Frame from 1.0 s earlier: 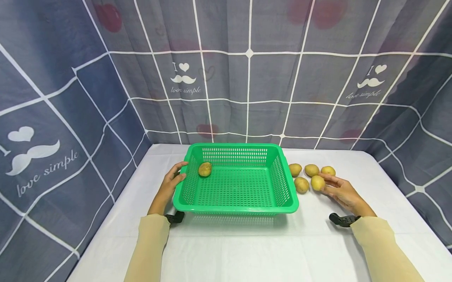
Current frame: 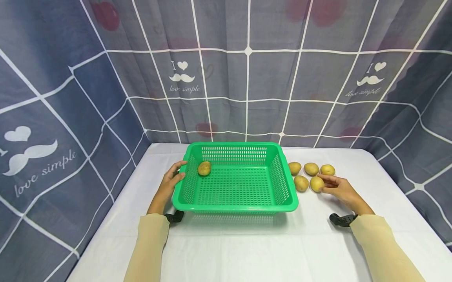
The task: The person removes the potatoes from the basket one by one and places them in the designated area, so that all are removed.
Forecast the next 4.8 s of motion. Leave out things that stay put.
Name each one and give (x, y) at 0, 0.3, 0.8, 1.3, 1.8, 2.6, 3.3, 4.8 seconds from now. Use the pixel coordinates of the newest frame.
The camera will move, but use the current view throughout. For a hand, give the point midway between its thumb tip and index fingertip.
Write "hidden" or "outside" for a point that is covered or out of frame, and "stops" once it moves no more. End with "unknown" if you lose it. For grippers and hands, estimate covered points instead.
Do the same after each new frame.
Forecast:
right hand: (320, 185) (318, 185) (319, 185) (319, 184) (320, 184) (321, 178) (312, 177) (291, 172)

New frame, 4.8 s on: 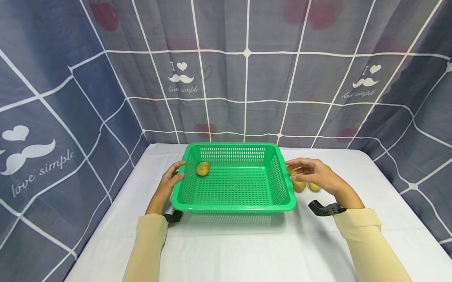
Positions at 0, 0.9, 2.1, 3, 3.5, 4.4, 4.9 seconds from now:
right hand: (289, 172) (273, 168) (261, 156) (252, 155) (248, 154) (239, 155) (233, 158)

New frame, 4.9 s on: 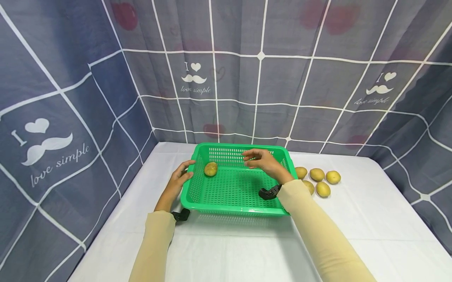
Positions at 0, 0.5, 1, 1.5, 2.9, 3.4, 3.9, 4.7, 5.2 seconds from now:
right hand: (242, 160) (235, 162) (230, 163) (224, 162) (215, 165) (213, 166) (209, 168) stops

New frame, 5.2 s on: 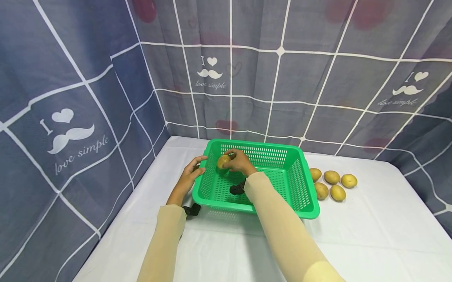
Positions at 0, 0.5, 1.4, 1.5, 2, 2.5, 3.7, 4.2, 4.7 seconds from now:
brownish yellow potato: (224, 161) (223, 157) (221, 151) (222, 150) (225, 146) (231, 144) (258, 146) (270, 147) (280, 146)
right hand: (221, 161) (221, 156) (218, 150) (219, 149) (223, 145) (230, 142) (258, 144) (270, 144) (280, 143)

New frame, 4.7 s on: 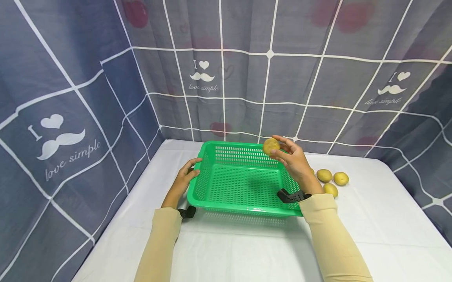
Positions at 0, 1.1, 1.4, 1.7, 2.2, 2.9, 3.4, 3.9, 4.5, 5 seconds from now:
brownish yellow potato: (271, 146) (290, 151) (295, 154) (300, 155) (311, 162) (325, 170) (334, 176) (340, 181) (349, 187) (351, 189)
right hand: (271, 144) (290, 148) (294, 150) (300, 154) (312, 161) (326, 169) (334, 175) (341, 181) (352, 187) (355, 191)

